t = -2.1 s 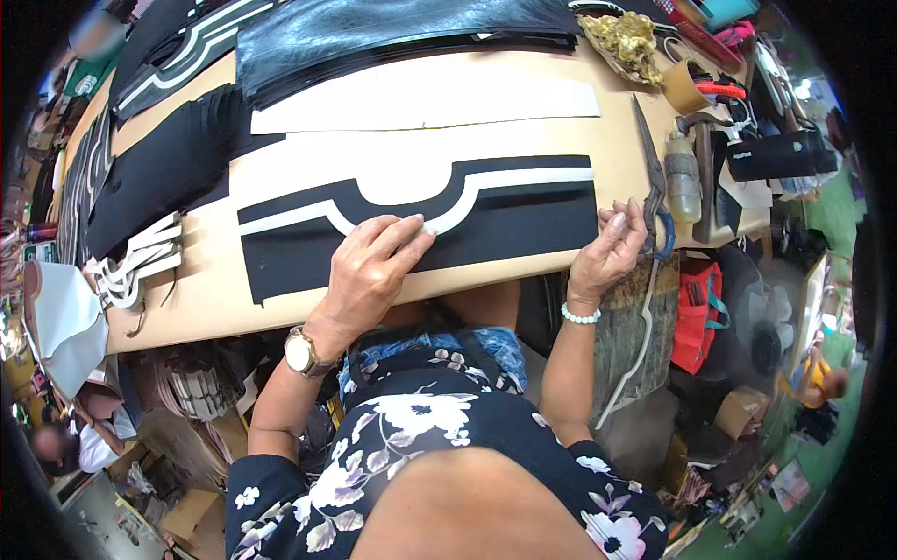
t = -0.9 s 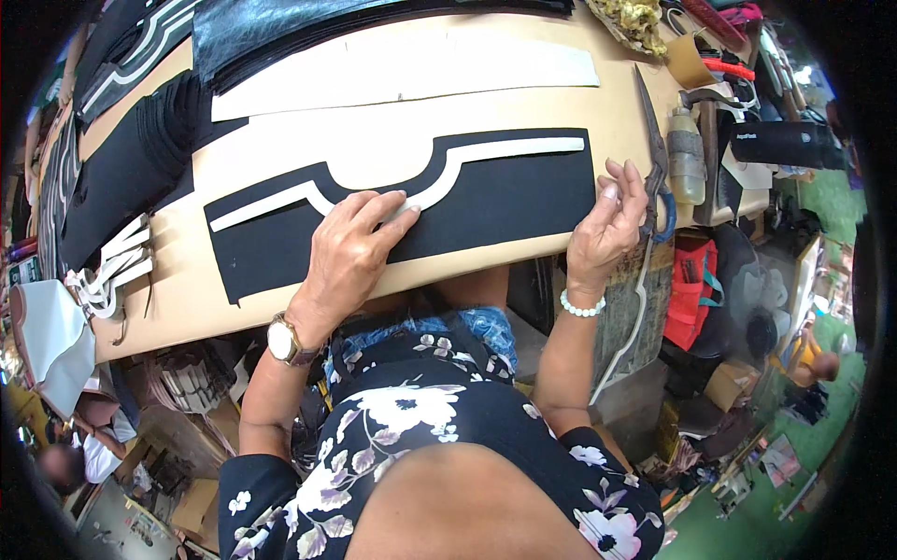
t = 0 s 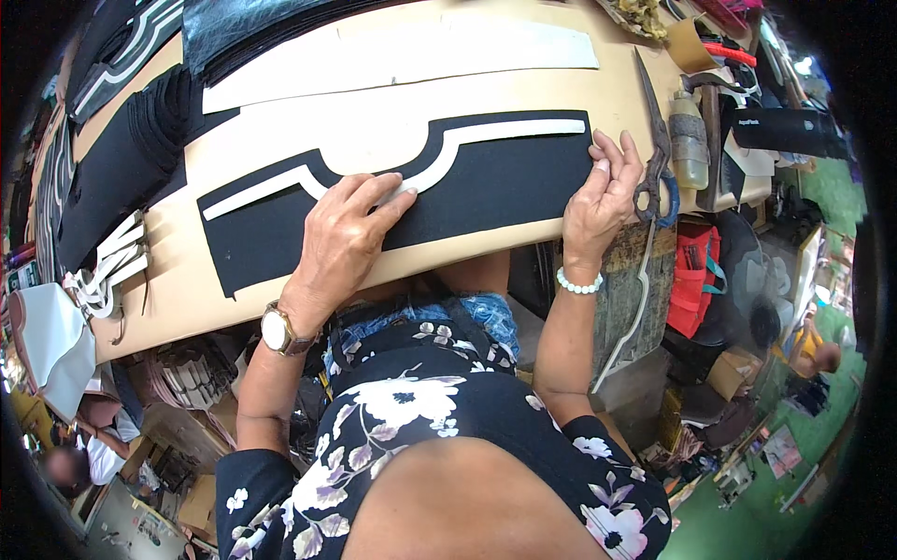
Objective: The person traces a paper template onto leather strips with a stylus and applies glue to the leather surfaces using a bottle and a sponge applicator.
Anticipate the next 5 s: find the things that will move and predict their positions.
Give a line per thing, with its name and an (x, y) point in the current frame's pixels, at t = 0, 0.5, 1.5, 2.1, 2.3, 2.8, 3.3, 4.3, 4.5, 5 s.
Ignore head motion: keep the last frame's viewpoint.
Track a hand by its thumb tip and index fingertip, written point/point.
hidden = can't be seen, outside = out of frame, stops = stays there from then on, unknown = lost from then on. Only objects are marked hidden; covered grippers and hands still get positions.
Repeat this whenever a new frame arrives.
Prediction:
left hand: (380, 212)/(410, 191) (376, 211)/(408, 191) (379, 215)/(407, 194) (377, 214)/(408, 189) (377, 214)/(407, 191) (386, 217)/(408, 191) (363, 213)/(377, 189) (219, 221)/(221, 200) stops
right hand: (607, 162)/(624, 133) (604, 159)/(623, 131) (556, 160)/(564, 133) (522, 164)/(537, 124) (503, 168)/(512, 127) (452, 176)/(467, 129) (432, 189)/(444, 141) (358, 202)/(327, 164) (358, 202)/(328, 162) (351, 199)/(328, 160)

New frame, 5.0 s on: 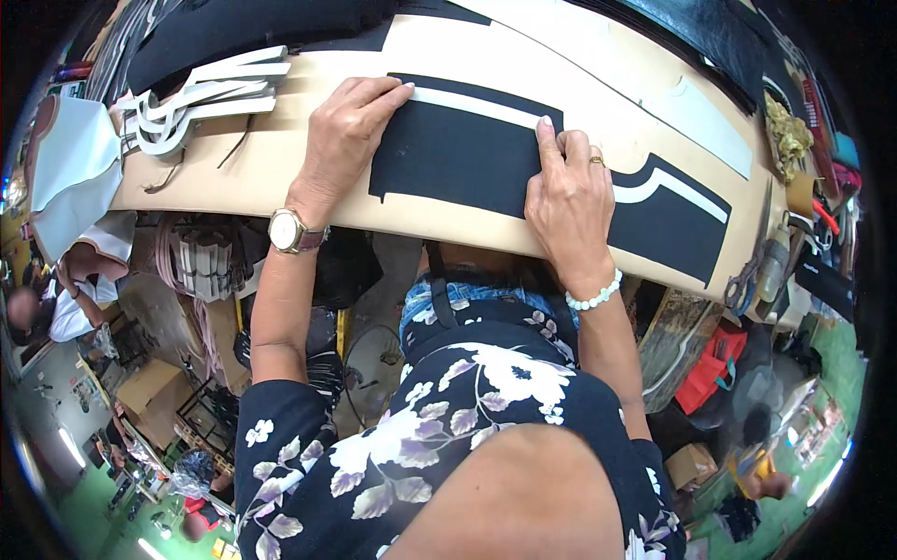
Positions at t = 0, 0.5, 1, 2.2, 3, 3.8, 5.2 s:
black leather panel with notch: (549, 189) (549, 189) (549, 189) (549, 189) (563, 213) (601, 135) (636, 216)
white curved reinforcement strip: (600, 189) (600, 189) (600, 189) (600, 189) (598, 209) hidden hidden
left hand: (391, 106)/(411, 88) (401, 128)/(406, 95) (407, 118)/(407, 89) (615, 185)/(642, 172) (641, 273)/(667, 258) outside (537, 48)/outside
right hand: (547, 170)/(549, 126) (416, 139)/(413, 85) (527, 151)/(527, 99) (666, 207)/(689, 176) (762, 273)/(770, 258) (710, 254)/(716, 207) (716, 164)/(740, 142)

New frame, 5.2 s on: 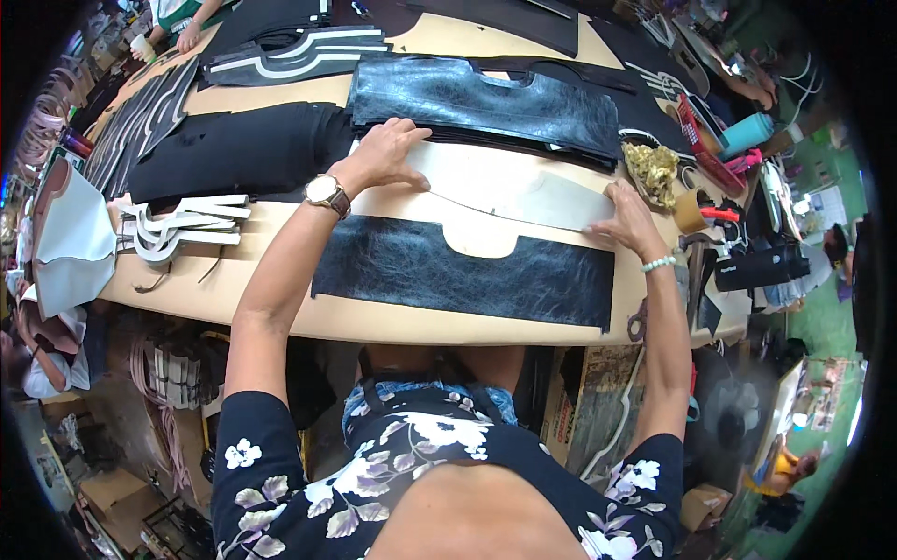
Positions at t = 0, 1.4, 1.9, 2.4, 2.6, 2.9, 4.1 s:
white paper template: (498, 193) (475, 277) (478, 277) (477, 286) stops
left hand: (422, 185)/(425, 133) (315, 235)/(317, 227) (323, 236)/(319, 225) (318, 255)/(309, 239) (324, 252)/(308, 221) (324, 253)/(310, 224) (332, 260)/(323, 237)
right hand: (591, 229)/(609, 200) (604, 273)/(630, 246) stops

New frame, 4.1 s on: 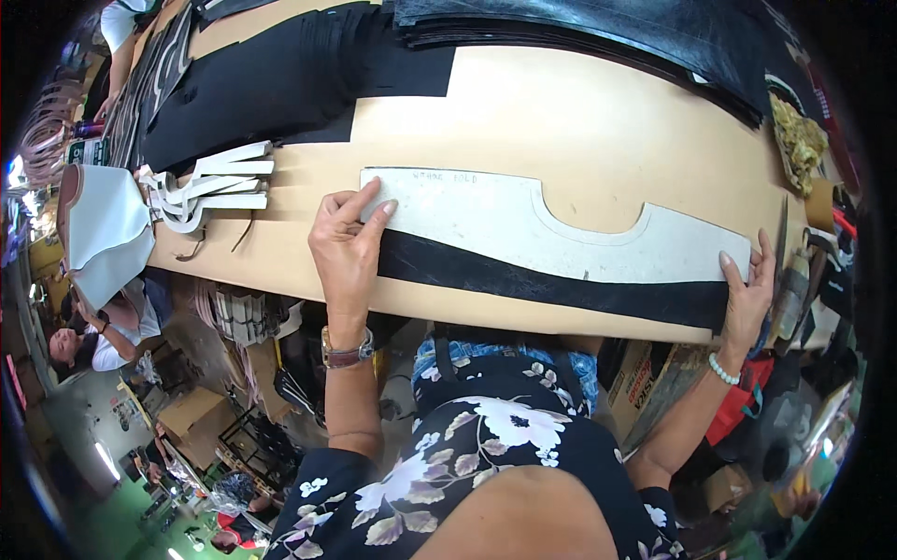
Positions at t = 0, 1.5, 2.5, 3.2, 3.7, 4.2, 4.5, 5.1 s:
white paper template: (586, 256) (579, 251) (574, 232) stops
thin gold stylus: hidden hidden hidden hidden hidden (573, 207) (422, 200) (389, 200)
left hand: (392, 208)/(377, 179) (379, 202)/(378, 180) (469, 227)/(395, 177) (468, 224)/(397, 173) (475, 226)/(404, 185) (428, 170)/(403, 169) (381, 129)/(411, 159) (382, 137)/(413, 162)
right hand: (727, 255)/(758, 231) (717, 257)/(742, 249) (718, 235)/(725, 248) (834, 165)/(833, 171) unknown

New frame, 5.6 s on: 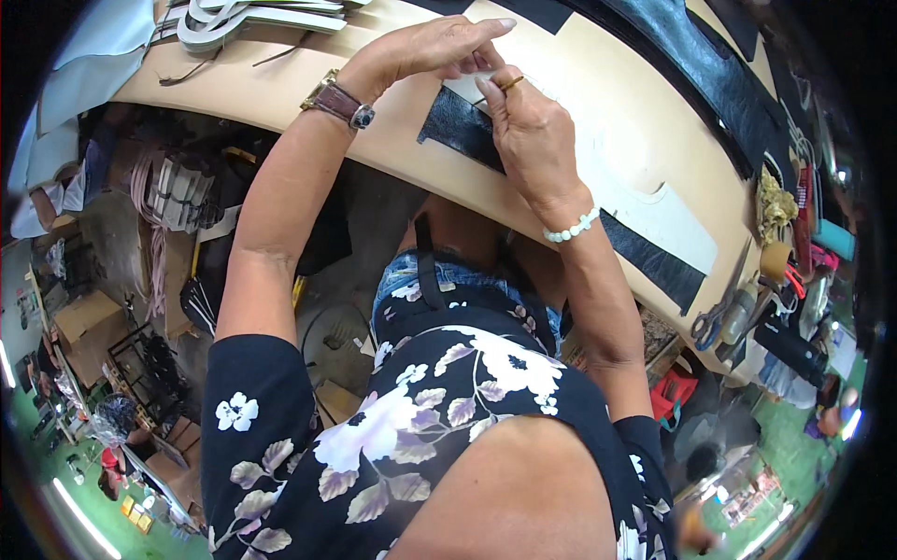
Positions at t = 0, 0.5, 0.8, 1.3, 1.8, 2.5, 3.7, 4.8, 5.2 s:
black leather panel with notch: (603, 231) (603, 231) (603, 231) (603, 231) (603, 231) (603, 231) (603, 231) (649, 233) (672, 224)
white paper template: (603, 185) (603, 185) (603, 185) (603, 185) (603, 185) (603, 185) (629, 154) (652, 140) (652, 140)
thin gold stylus: (498, 91) (606, 176) (665, 231) (664, 233) (725, 293) (717, 295) (800, 289) hidden hidden
left hand: (520, 35)/(497, 67) (537, 120)/(507, 61) (526, 126)/(496, 64) (635, 213)/(647, 209) (654, 219)/(652, 217) (683, 238)/(696, 252) (622, 181)/(649, 172) (493, 91)/(486, 80) (596, 173)/(616, 127)
right hand: (479, 88)/(495, 90) (593, 167)/(599, 172) (656, 221)/(654, 226) (657, 226)/(655, 228) (736, 291)/(717, 280) (724, 288)/(711, 284) (798, 278)/(808, 290) (744, 296)/(747, 280) (785, 320)/(802, 298)

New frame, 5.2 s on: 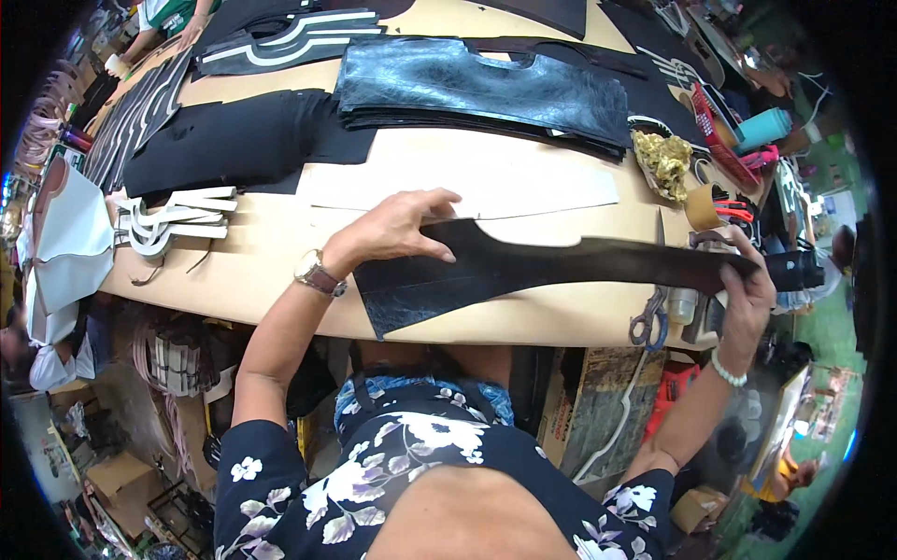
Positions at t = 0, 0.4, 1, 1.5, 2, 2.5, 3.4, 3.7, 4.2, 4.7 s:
black leather panel with notch: (526, 266) (565, 278) (546, 210) (490, 100) stops
black leather panel with notch: (224, 140) (224, 140) (224, 140) (224, 140) (224, 140) (217, 140) (470, 292) (475, 286) stops
white curved reinforcement strip: (634, 400) (634, 400) (634, 400) (634, 400) (634, 400) (634, 400) (634, 400) (634, 400) (634, 400) (639, 426)
left hand: (445, 260)/(453, 207) (398, 259)/(392, 252) (283, 164)/(283, 132) (364, 101)/(332, 62) (344, 152)/(327, 129) (283, 113)/(276, 115) (381, 288)/(341, 249) (369, 281)/(330, 243) (559, 417)/(536, 411) outside
right hand: (720, 266)/(729, 230) (736, 273)/(760, 241) (743, 244)/(764, 220) (657, 138)/(680, 131) (532, 286)/(539, 270) (530, 279)/(532, 267) (611, 273)/(636, 248) (602, 292)/(632, 279) (617, 427)/(622, 433) (621, 442)/(626, 441)

